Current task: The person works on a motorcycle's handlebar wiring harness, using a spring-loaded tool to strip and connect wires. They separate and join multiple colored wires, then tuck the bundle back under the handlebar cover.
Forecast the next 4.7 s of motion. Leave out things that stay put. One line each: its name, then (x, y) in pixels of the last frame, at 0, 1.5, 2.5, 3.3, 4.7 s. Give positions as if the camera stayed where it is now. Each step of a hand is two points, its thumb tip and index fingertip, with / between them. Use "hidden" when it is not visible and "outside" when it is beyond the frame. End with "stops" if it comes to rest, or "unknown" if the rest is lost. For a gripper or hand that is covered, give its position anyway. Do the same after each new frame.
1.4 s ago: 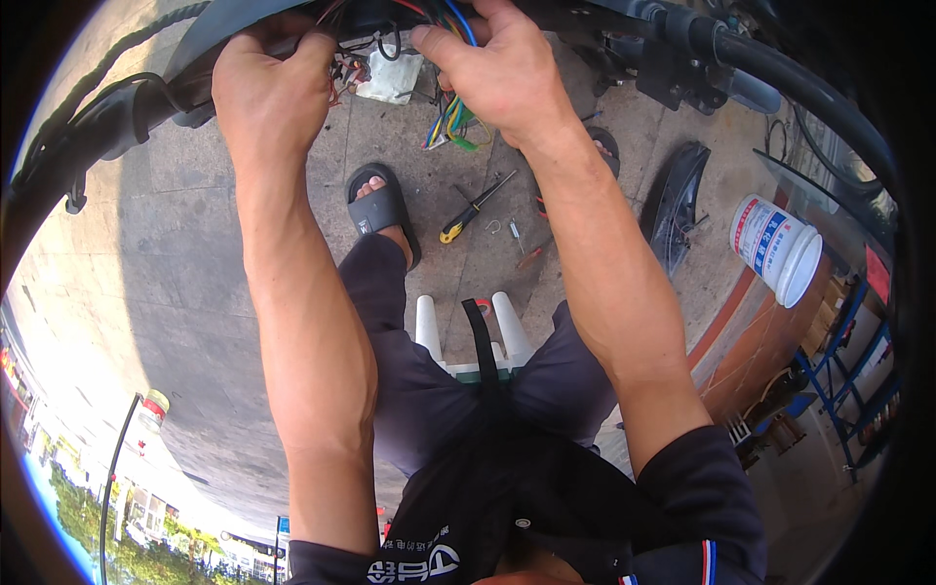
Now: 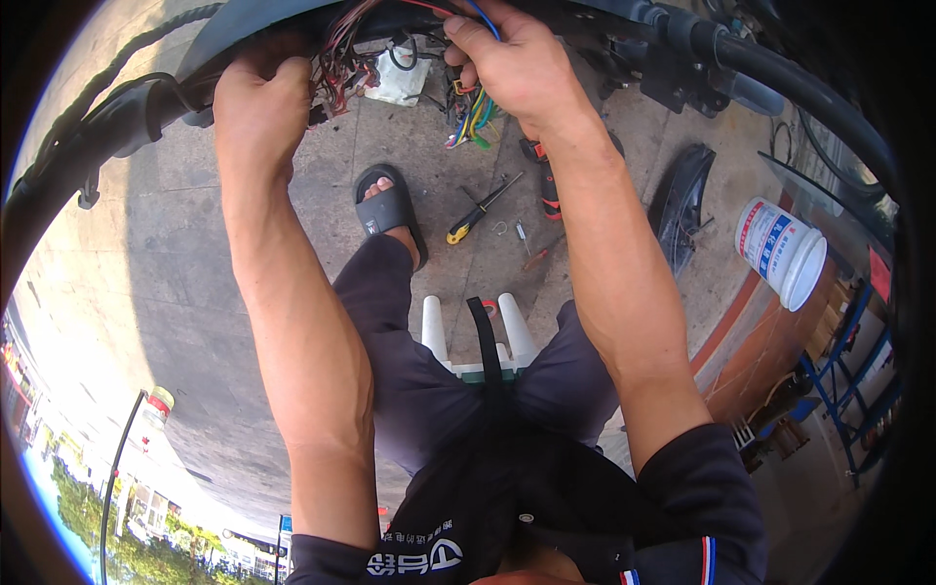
multicolored wiring harness bundle: (409, 51) (411, 49) (408, 53) (394, 59) (368, 70)
left hand: (301, 57)/(303, 43) (333, 39)/(338, 34) (341, 47)/(335, 30) (294, 30)/(308, 25) (285, 35)/(301, 22)
right hand: (446, 23)/(433, 19) (446, 22)/(428, 23) (458, 13)/(446, 5) (456, 26)/outside (436, 92)/(409, 87)

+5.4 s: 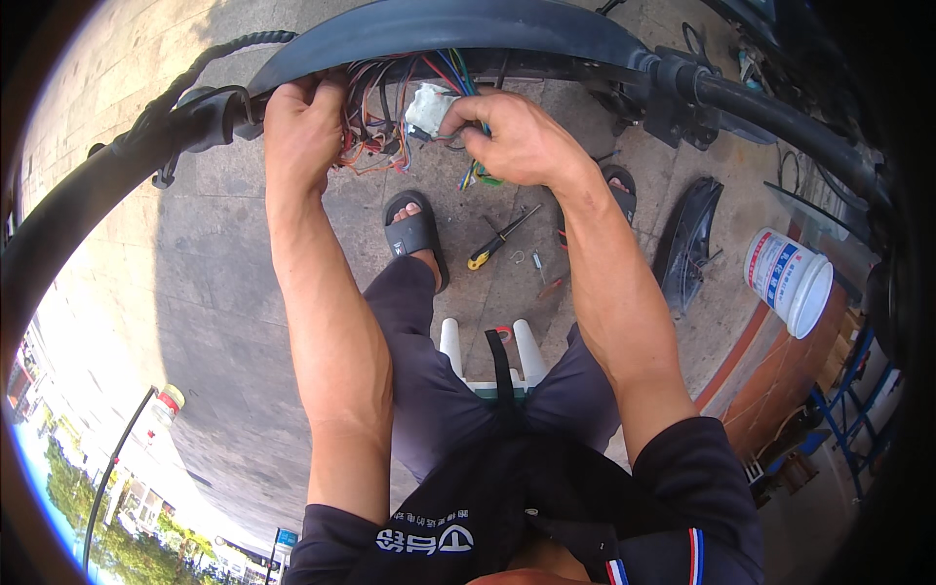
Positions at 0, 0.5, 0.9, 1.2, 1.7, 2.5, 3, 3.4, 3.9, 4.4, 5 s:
multicolored wiring harness bundle: (409, 105) (410, 106) (428, 97) (424, 100) (422, 108) (400, 107) (407, 107) (403, 109) (428, 110) (436, 95) (423, 104)
left hand: (338, 67)/(348, 60) (333, 68)/(344, 59) (339, 60)/(351, 52) (345, 59)/(350, 54) (340, 61)/(345, 59) (336, 58)/(341, 52) (334, 63)/(345, 55) (332, 59)/(343, 56) (415, 92)/(403, 79) (426, 109)/(409, 73) (382, 83)/(383, 77)
right hand: (467, 136)/(448, 130) (478, 131)/(449, 117) (491, 91)/(471, 59) (499, 91)/(481, 49) (505, 73)/(473, 73) (453, 114)/(445, 88) (491, 95)/(478, 81) (474, 122)/(469, 102) (471, 120)/(469, 110) (444, 118)/(444, 110) (506, 119)/(509, 112)

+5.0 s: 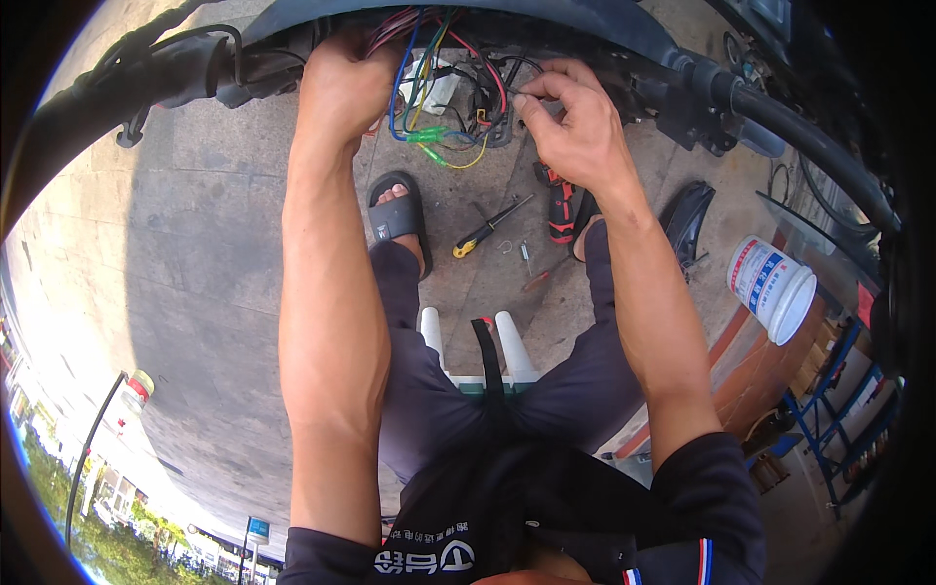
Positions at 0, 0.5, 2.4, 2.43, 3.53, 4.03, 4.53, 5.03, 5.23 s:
multicolored wiring harness bundle: (431, 76) (430, 74) (421, 65) (421, 64) (418, 76) (448, 56) (457, 54) (436, 54) (430, 54)
left hand: (388, 49)/(388, 44) (431, 63)/(413, 49) (428, 60)/(418, 51) (426, 58)/(415, 50) (413, 37)/(404, 21) (454, 69)/(438, 44) (447, 61)/(436, 33) (428, 61)/(415, 41) (432, 54)/(403, 35)
right hand: (522, 100)/(524, 94) (498, 80)/(497, 73) (451, 80)/(461, 77) (452, 76)/(461, 75) (509, 42)/(516, 20) (459, 42)/(457, 41) (463, 41)/(460, 41) (437, 60)/(437, 61) (438, 70)/(437, 72)

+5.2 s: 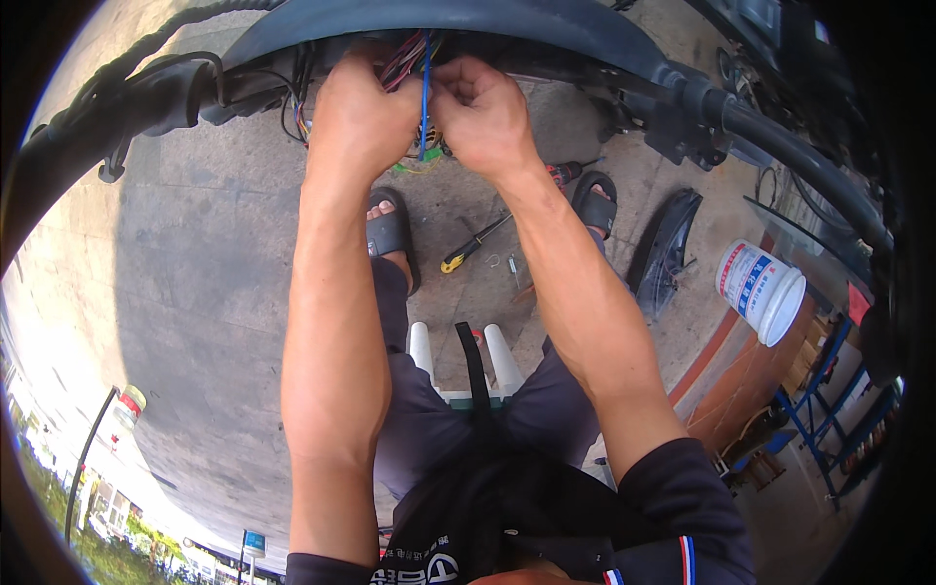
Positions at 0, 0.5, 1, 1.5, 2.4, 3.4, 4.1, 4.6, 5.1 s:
multicolored wiring harness bundle: (417, 73) (412, 73) (411, 85) (408, 93) (365, 85) (213, 102) (210, 120) (222, 126) (207, 109)
left hand: (419, 74)/(390, 53) (418, 67)/(400, 60) (372, 44)/(391, 50) (371, 24)/(358, 10) (346, 14)/(323, 9) (219, 13)/outside (214, 26)/outside (216, 33)/outside (203, 35)/outside
right hand: (425, 89)/(424, 91) (427, 64)/(418, 62) (429, 71)/(416, 63) (440, 90)/(442, 67) (586, 254)/(586, 234) (636, 295)/(642, 276) (638, 279)/(644, 259) (635, 270)/(642, 250) (634, 269)/(639, 250)

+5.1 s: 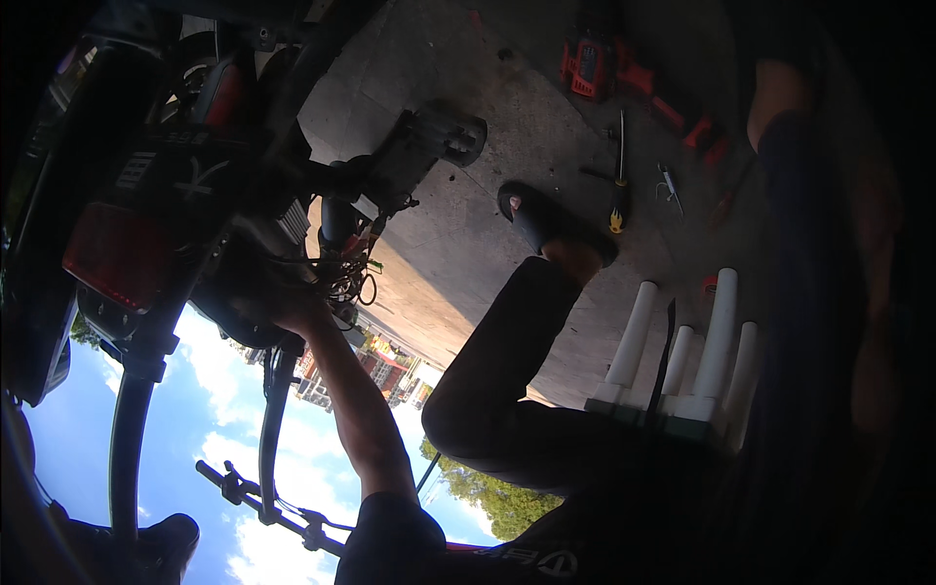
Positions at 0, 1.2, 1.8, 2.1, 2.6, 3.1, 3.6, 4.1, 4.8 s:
multicolored wiring harness bundle: (336, 278) (356, 251) (368, 202) (373, 191) (372, 177) (370, 181) (373, 169) (378, 165) (387, 161)
black bike pedal: (453, 135) (453, 135) (453, 135) (453, 135) (453, 135) (453, 135) (453, 135) (453, 135) (484, 77)
left hand: (292, 272)/(265, 268) (295, 240)/(280, 241) (288, 211)/(291, 210) (285, 212)/(281, 211) (293, 221)/(294, 211) (271, 231)/(278, 223) (281, 222)/(293, 215) (286, 222)/(301, 217) (291, 221)/(300, 218)

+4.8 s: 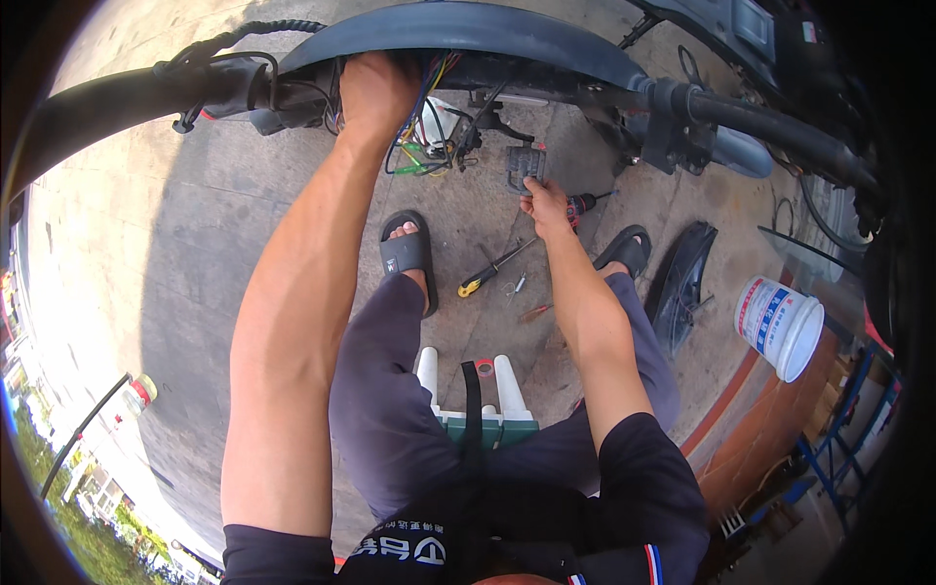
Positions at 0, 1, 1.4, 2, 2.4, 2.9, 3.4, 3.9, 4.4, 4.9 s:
left hand: (410, 52)/(393, 56) (400, 43)/(385, 50) (416, 34)/(389, 44) (414, 33)/(389, 32) (419, 39)/(394, 42) (394, 62)/(391, 55) (585, 250)/(587, 232) (651, 285)/(645, 264) (661, 273)/(654, 249) (657, 273)/(645, 253)
right hand: (525, 177)/(526, 184) (497, 102)/(506, 98) (488, 94)/(487, 104) (487, 97)/(489, 107) (486, 99)/(487, 106) (475, 104)/(485, 100) (470, 105)/(483, 99) (486, 104)/(492, 104) (495, 107)/(494, 103) (501, 108)/(495, 89)

